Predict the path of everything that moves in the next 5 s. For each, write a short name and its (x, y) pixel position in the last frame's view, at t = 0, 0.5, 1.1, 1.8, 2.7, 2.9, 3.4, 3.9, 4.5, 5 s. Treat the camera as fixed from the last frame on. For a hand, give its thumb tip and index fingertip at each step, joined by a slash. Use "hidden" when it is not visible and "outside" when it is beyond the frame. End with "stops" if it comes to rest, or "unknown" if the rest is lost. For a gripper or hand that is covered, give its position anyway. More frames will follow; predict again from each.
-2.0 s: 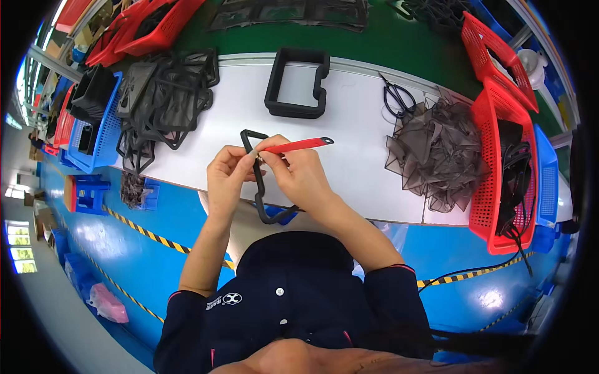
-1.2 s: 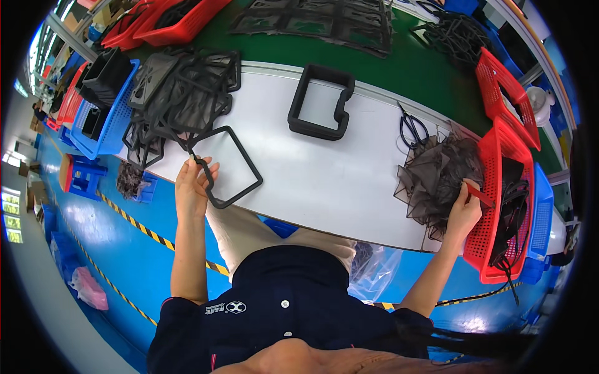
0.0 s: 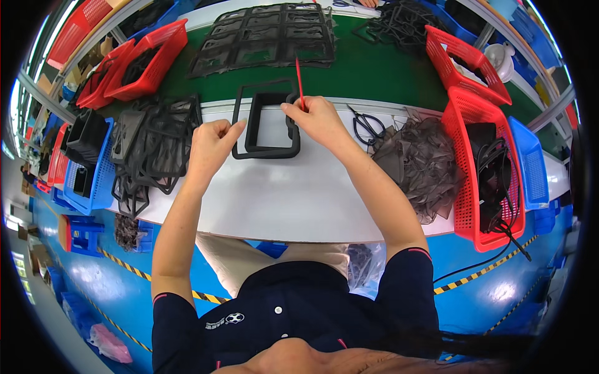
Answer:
red craft knife: (300, 86) (291, 92) (314, 105) (419, 112) (377, 149) (382, 138) (357, 176) (297, 191) (291, 200) (282, 225)
black rubber gasket frame: hidden hidden hidden hidden (201, 125) (250, 168) (270, 213) (267, 215) (264, 220) (261, 218)
left hand: (241, 123)/(228, 144) (254, 120)/(236, 136) (253, 127)/(233, 137) (260, 141)/(256, 127) (174, 117)/(173, 114) (216, 160)/(215, 157) (247, 211)/(250, 200) (239, 209)/(246, 196) (230, 206)/(244, 202) (232, 200)/(241, 198)
right hand: (284, 108)/(297, 121) (291, 112)/(305, 120) (318, 122)/(320, 118) (424, 131)/(425, 120) (341, 150)/(334, 140) (354, 140)/(336, 137) (332, 176)/(316, 172) (263, 197)/(251, 196) (256, 207)/(245, 205) (264, 207)/(259, 197)

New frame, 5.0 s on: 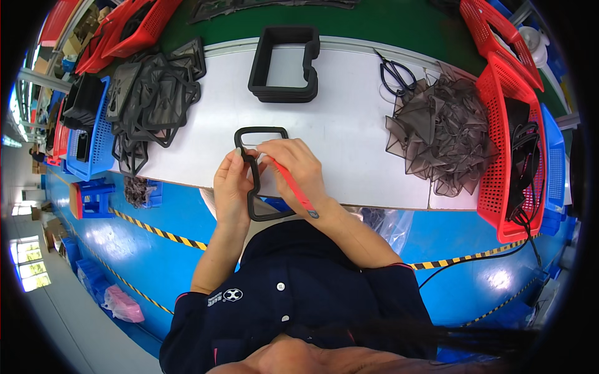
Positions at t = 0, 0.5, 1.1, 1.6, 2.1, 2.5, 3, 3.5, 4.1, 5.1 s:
red craft knife: (291, 183) (481, 148) (291, 141) (294, 132) (300, 53) (300, 46) (359, 65) (294, 68) (306, 89) (289, 121)
black rubber gasket frame: (267, 174) (200, 168) (277, 151) (264, 114) (282, 59) (282, 58) (283, 62) hidden hidden hidden
left hand: (233, 154)/(245, 150) (161, 160)/(169, 157) (243, 141)/(227, 147) (224, 118)/(211, 130) (260, 52)/(243, 66) (261, 52)/(241, 66) (253, 95)/(259, 81) (256, 96)/(260, 83) (253, 91)/(259, 84) (260, 95)/(262, 85)
right hand: (270, 161)/(265, 150) (468, 132)/(466, 127) (299, 151)/(309, 148) (300, 143)/(315, 137) (306, 69)/(318, 67) (307, 65)/(320, 64) (341, 57)/(321, 65) (278, 84)/(275, 76) (279, 95)/(275, 88) (288, 130)/(282, 130)

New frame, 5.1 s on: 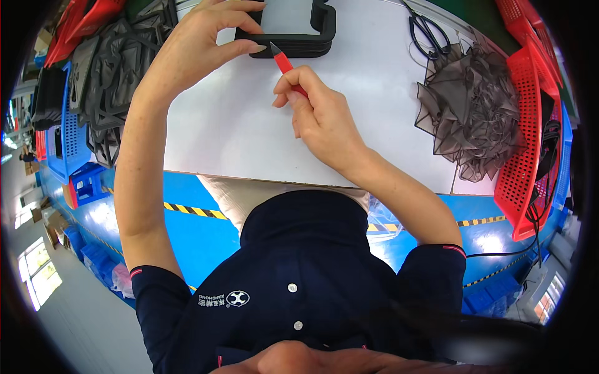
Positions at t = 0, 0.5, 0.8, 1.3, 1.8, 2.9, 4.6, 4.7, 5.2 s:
red craft knife: (294, 81) (290, 80) (286, 81) (286, 79) (284, 78) (303, 91) (292, 35) (290, 34) (303, 48)
stack of black gasket frames: (286, 17) (285, 17) (285, 17) (285, 17) (285, 17) (280, 25) outside stops
right hand: (294, 94)/(284, 93) (289, 94)/(280, 92) (285, 95)/(277, 89) (287, 94)/(279, 89) (291, 108)/(286, 90) (305, 112)/(299, 89) (282, 36)/(271, 29) (280, 36)/(271, 28) (290, 46)/(286, 38)

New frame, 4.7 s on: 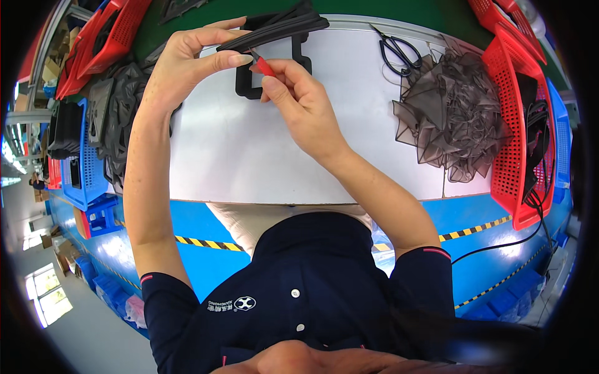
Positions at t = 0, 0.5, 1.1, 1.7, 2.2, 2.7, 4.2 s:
red craft knife: (274, 79) (286, 88) (282, 78) (321, 77) (457, 121) (459, 113) (309, 49)
stack of black gasket frames: (273, 41) (273, 43) (277, 43) (287, 47) (276, 59) (275, 58) (272, 54)
left hand: (242, 65)/(246, 43) (242, 67)/(244, 46) (246, 68)/(252, 44) (252, 72)/(260, 51) (242, 81)/(248, 67) (246, 106)/(240, 75) (253, 20)/(251, 9)
right hand: (266, 81)/(259, 74) (275, 88)/(272, 81) (273, 82)/(270, 77) (326, 88)/(320, 72) (459, 124)/(453, 104) (462, 120)/(458, 91) (306, 62)/(315, 60)

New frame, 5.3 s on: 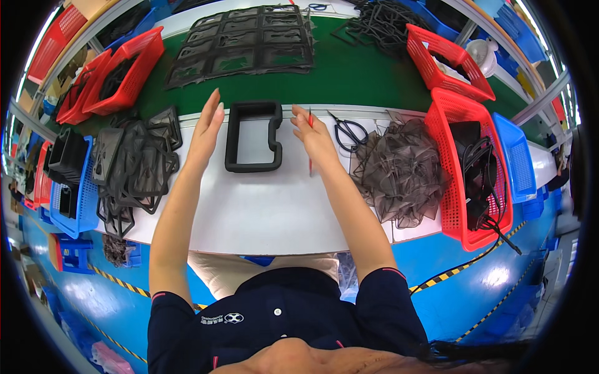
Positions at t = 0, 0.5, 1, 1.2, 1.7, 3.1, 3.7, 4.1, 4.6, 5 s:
red craft knife: (311, 142) (285, 135) (281, 145) (296, 144) (309, 136) (312, 190) (298, 172) (359, 179) (345, 184) (305, 201)
left hand: (217, 107)/(216, 92) (213, 122)/(227, 117) (208, 138)/(211, 122) (223, 133)/(219, 122) (189, 137)/(194, 128) (239, 245)/(226, 230) (220, 241)/(206, 209) (215, 224)/(226, 222) (220, 221)/(231, 218) (223, 227)/(235, 223)
right hand: (295, 114)/(291, 109) (279, 107)/(280, 102) (282, 111)/(276, 104) (292, 111)/(287, 104) (307, 105)/(298, 106) (289, 196)/(278, 194) (310, 192)/(301, 174) (357, 189)/(345, 172) (330, 188)/(330, 183) (274, 210)/(266, 204)

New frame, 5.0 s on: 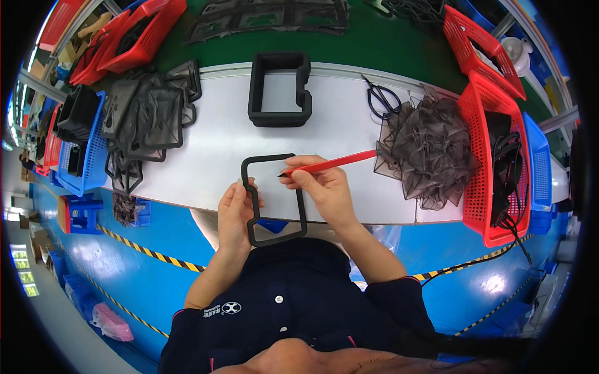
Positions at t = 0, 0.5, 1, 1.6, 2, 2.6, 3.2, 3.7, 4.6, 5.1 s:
red craft knife: (332, 164) (303, 175) (300, 199) (404, 163) (486, 158) (339, 150) (297, 89) (309, 71) (363, 104) (289, 147)
black rubber gasket frame: (275, 199) (275, 199) (274, 200) (238, 176) (195, 182) (230, 181) (259, 101) (281, 83) (274, 83) (274, 83)
black gasket frame with thin membrane: (160, 118) (160, 118) (160, 118) (160, 118) (160, 118) (160, 118) hidden hidden (161, 118) (249, 181)
left hand: (238, 184)/(252, 181) (240, 187)/(254, 182) (241, 187)/(252, 181) (194, 181)/(197, 181) (174, 168)/(177, 171) (206, 162)/(205, 149) (231, 62)/(228, 52) (268, 53)/(265, 48) (157, 104)/(144, 99) (209, 156)/(215, 153)
right hand: (297, 170)/(289, 163) (264, 189)/(256, 182) (262, 194)/(258, 185) (389, 150)/(392, 144) (458, 138)/(459, 133) (353, 163)/(343, 147) (292, 118)/(310, 119) (311, 94)/(325, 98) (332, 100)/(319, 101) (245, 155)/(235, 151)

